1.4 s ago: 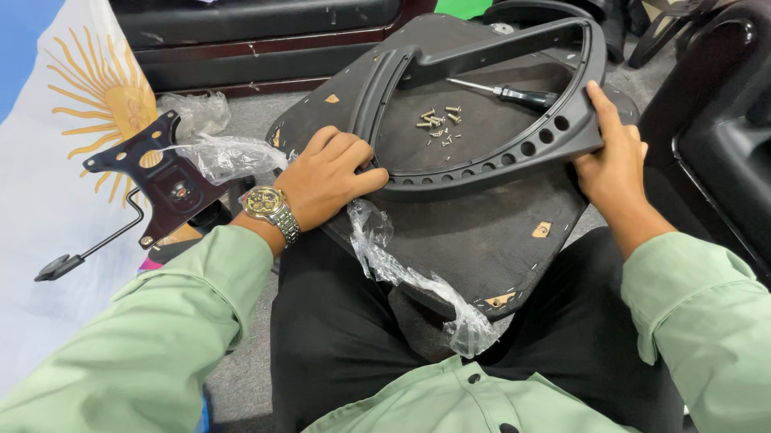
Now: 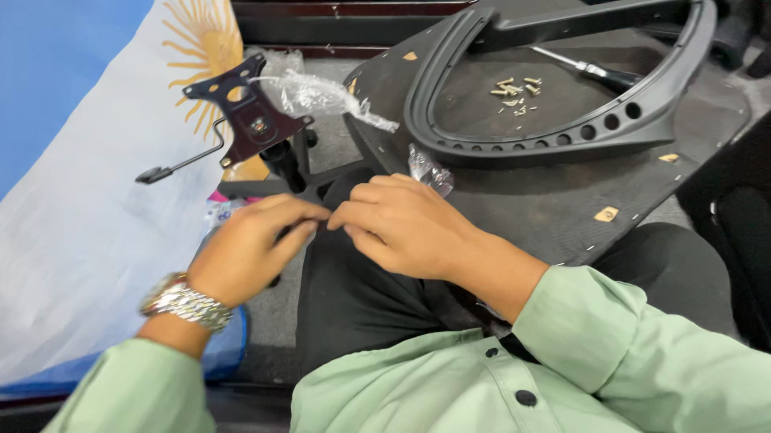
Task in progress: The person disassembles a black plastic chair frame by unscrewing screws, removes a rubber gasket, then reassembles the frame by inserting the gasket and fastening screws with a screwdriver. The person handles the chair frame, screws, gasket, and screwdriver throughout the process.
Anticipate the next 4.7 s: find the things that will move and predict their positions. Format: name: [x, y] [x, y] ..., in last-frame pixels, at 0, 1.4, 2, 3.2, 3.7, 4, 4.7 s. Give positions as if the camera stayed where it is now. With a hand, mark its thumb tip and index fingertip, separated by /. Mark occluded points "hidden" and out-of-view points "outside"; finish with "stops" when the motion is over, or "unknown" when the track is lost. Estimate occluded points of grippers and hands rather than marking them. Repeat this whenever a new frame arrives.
curved light gray gasket strip: hidden outside [493, 224] [600, 108] [578, 60] outside [536, 155]
left hand: [305, 232]/[317, 218] outside/[20, 317] [418, 71]/[429, 77] outside outside [606, 9]/outside [549, 117]/[553, 82]
right hand: [352, 234]/[338, 228] [188, 347]/[170, 330] [575, 121]/[576, 95] unknown

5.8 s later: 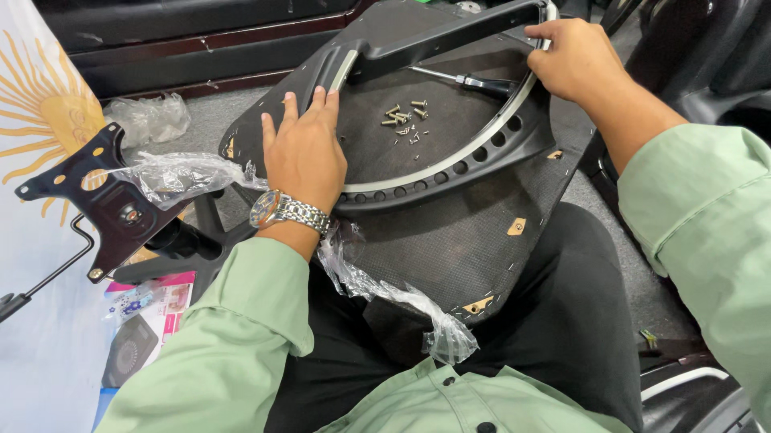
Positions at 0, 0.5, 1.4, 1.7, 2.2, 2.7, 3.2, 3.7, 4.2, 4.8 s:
black plastic chair armrest frame: [451, 178] [451, 177] [446, 181] [451, 194] [438, 230] [410, 244] [392, 239] [398, 236] stops
curved light gray gasket strip: [416, 177] [417, 174] [413, 180] [418, 195] [405, 211] [401, 212] [397, 204] stops
black upside-down chair seat: [419, 162] [419, 162] [419, 162] [424, 171] [434, 182] [422, 182] stops
right hand: [540, 57]/[533, 30] [532, 53]/[525, 49] [580, 49]/[595, 42] [584, 89]/[596, 89] [608, 160]/[619, 161] [384, 89]/[385, 105] [381, 69]/[378, 87] [381, 67]/[379, 85] [385, 59]/[379, 83] [380, 65]/[379, 84]

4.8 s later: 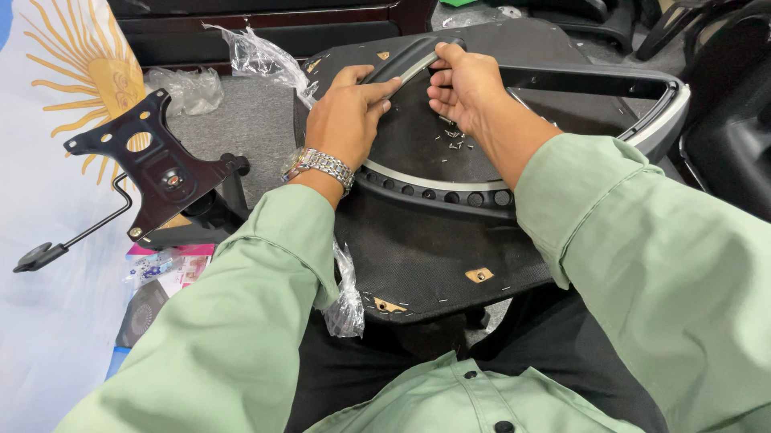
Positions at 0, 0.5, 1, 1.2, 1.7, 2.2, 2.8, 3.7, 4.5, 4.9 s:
black plastic chair armrest frame: [487, 206] [486, 206] [451, 203] [449, 203] [520, 196] [475, 210] [478, 213] [470, 225] [491, 221] [497, 219]
curved light gray gasket strip: [452, 186] [451, 185] [437, 186] [429, 185] [508, 177] [452, 183] [449, 188] [440, 200] [462, 196] [468, 197]
left hand: [385, 104]/[395, 82] [376, 107]/[383, 72] [375, 107]/[383, 83] [375, 106]/[385, 81] [375, 107]/[389, 78] [382, 121]/[392, 81] [378, 133]/[393, 76] [371, 135]/[396, 85] [411, 196]/[389, 83] [400, 206]/[391, 84]
right hand: [440, 48]/[437, 67] [410, 68]/[408, 90] [351, 166]/[374, 170] [354, 164]/[376, 171] [370, 165]/[378, 169] [397, 182]/[405, 184] [426, 188]/[429, 189] [451, 209]/[448, 205] [481, 204]/[499, 205] [515, 198]/[523, 206]

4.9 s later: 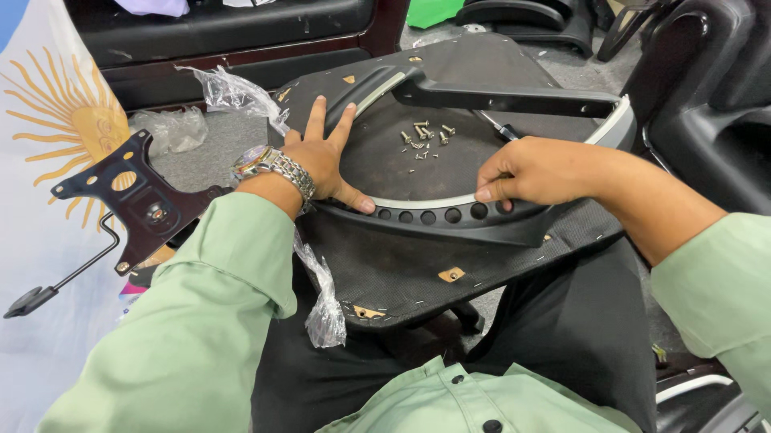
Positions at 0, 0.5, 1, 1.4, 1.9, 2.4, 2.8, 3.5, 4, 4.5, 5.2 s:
black plastic chair armrest frame: [465, 221] [466, 222] [466, 222] [468, 222] [466, 224] [467, 225] [468, 224] [468, 222] [468, 219] [464, 221] [465, 68]
curved light gray gasket strip: [434, 203] [437, 203] [436, 204] [438, 204] [436, 208] [437, 209] [437, 208] [438, 205] [437, 202] [434, 204] [447, 66]
left hand: [371, 218]/[352, 105] [372, 216]/[352, 105] [377, 212]/[349, 106] [379, 214]/[350, 107] [377, 217]/[350, 110] [377, 216]/[351, 107] [379, 217]/[353, 107] [380, 215]/[354, 109] [384, 214]/[378, 116] [362, 105]/[339, 106] unknown
right hand: [475, 200]/[485, 207] [507, 195]/[505, 194] [546, 169]/[540, 167] [568, 163]/[560, 157] [579, 158]/[570, 156] [614, 125]/[610, 125] [625, 104]/[609, 87] [611, 104]/[589, 93] [605, 106]/[594, 96] [613, 103]/[601, 115] [680, 32]/[680, 9]

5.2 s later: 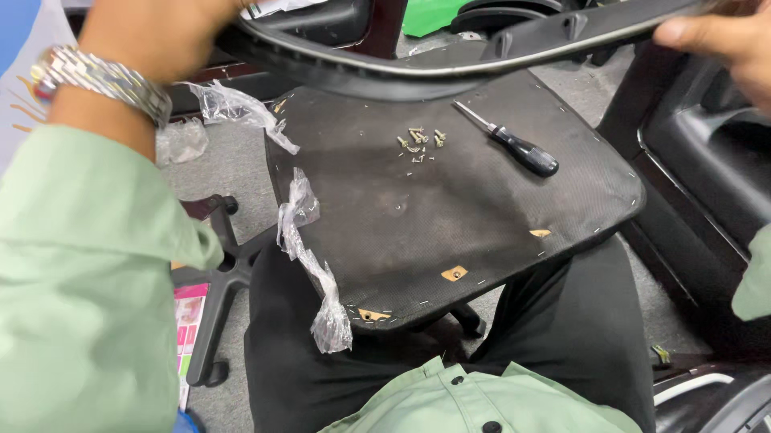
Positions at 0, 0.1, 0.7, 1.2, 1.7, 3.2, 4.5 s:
black plastic chair armrest frame: [458, 75] [465, 31] [446, 86] [420, 72] [439, 80] [417, 90] [436, 89]
curved light gray gasket strip: [440, 72] [459, 48] hidden hidden hidden hidden hidden
black-handled screwdriver: [500, 133] [500, 133] [500, 133] [506, 138] [696, 77] [448, 182] [448, 182]
small metal screw: hidden hidden hidden hidden hidden [417, 149] [334, 163]
right hand: [662, 40]/[661, 18] [633, 72]/[671, 35] [611, 109]/[630, 89] [514, 163]/[526, 137] [688, 122]/[717, 114] [427, 151]/[429, 149] [335, 157]/[340, 167]

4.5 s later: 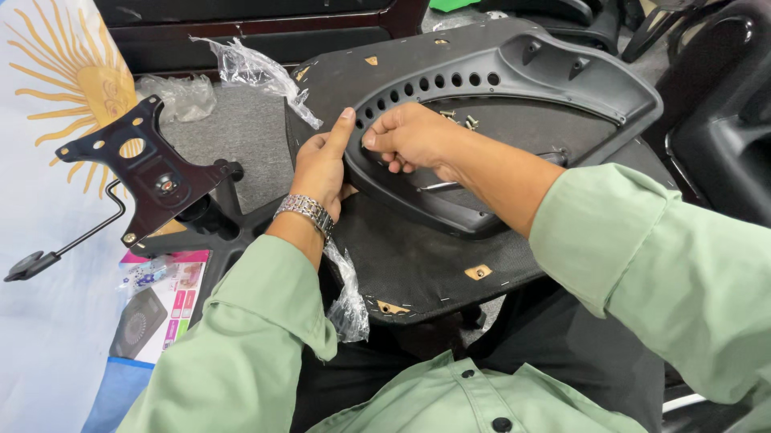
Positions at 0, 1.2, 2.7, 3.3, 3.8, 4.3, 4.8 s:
black plastic chair armrest frame: [482, 75] [480, 74] [492, 80] [470, 76] [434, 85] [423, 90] [421, 90]
black-handled screwdriver: [482, 179] [482, 179] [433, 98] [407, 84] [388, 85] stops
left hand: [347, 109]/[351, 137] [351, 113]/[354, 136] [354, 142]/[338, 129] [354, 141]/[337, 128] [355, 146]/[335, 131] stops
right hand: [365, 138]/[370, 150] [366, 132]/[374, 152] [467, 58]/[475, 48] [417, 28]/outside [396, 45]/outside [394, 52]/[398, 19] [392, 44]/[399, 13]

